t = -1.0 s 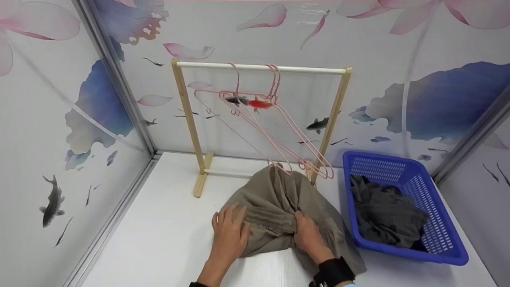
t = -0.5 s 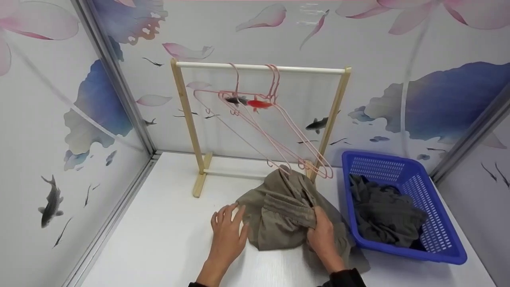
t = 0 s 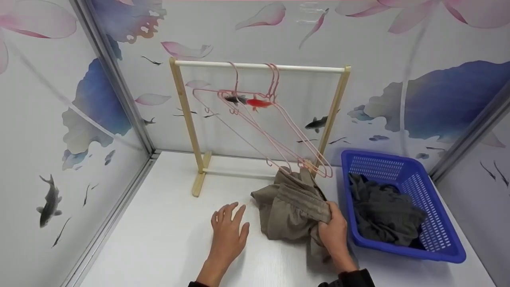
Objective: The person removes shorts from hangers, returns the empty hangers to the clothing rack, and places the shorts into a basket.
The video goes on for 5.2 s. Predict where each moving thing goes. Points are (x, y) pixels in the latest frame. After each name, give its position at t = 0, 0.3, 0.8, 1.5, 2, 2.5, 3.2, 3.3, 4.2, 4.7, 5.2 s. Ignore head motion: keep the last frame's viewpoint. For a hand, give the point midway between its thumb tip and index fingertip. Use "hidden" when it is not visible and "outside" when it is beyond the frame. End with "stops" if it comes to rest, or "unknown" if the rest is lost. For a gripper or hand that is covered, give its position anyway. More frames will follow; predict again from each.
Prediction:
khaki shorts: (296, 209) (306, 212) (319, 212) (333, 207) (345, 199) (362, 189) (384, 178) (389, 177) (388, 185) (377, 190) (379, 194)
left hand: (251, 213) (254, 214) (267, 214) (275, 213) (277, 213) (279, 212) (285, 209) stops
right hand: (326, 210) (333, 207) (343, 202) (360, 193) (371, 184) (389, 175) (418, 164) (422, 163) (427, 180) (395, 187) (384, 200)

